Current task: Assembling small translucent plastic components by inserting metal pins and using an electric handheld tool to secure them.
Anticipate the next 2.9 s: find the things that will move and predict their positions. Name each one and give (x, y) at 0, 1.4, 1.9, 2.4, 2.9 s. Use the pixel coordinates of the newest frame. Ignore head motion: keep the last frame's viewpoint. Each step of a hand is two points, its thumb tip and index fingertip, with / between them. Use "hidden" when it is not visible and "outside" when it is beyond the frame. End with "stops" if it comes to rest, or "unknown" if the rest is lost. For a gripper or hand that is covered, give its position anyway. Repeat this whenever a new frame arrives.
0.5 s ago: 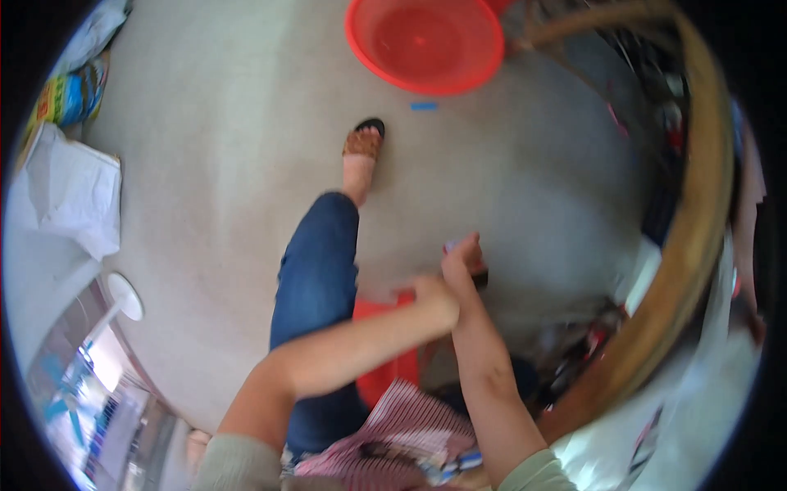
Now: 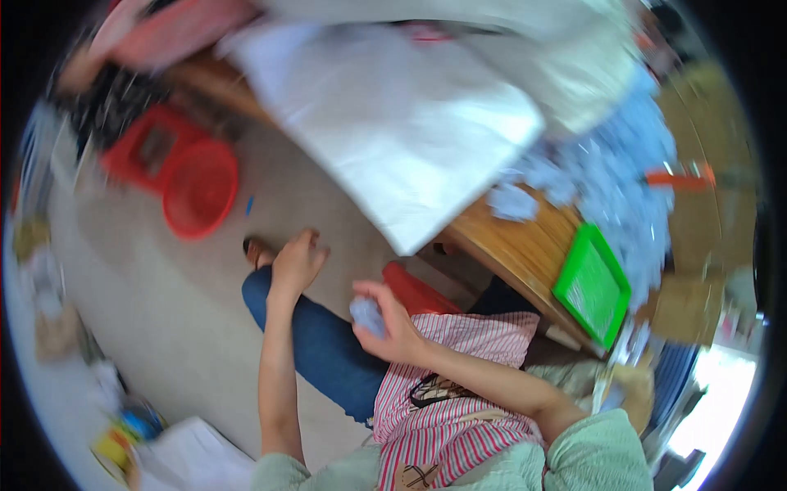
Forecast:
translucent pale blue plastic component: (366, 315) (622, 291) stops
left hand: (323, 251)/(315, 237) (427, 226)/(466, 229) (415, 232)/(460, 222) (420, 235)/(450, 214) (402, 204)/(434, 184)
right hand: (358, 324)/(361, 282) (608, 341)/(617, 331) (595, 343)/(603, 336) (594, 341)/(598, 332) (583, 324)/(594, 317)

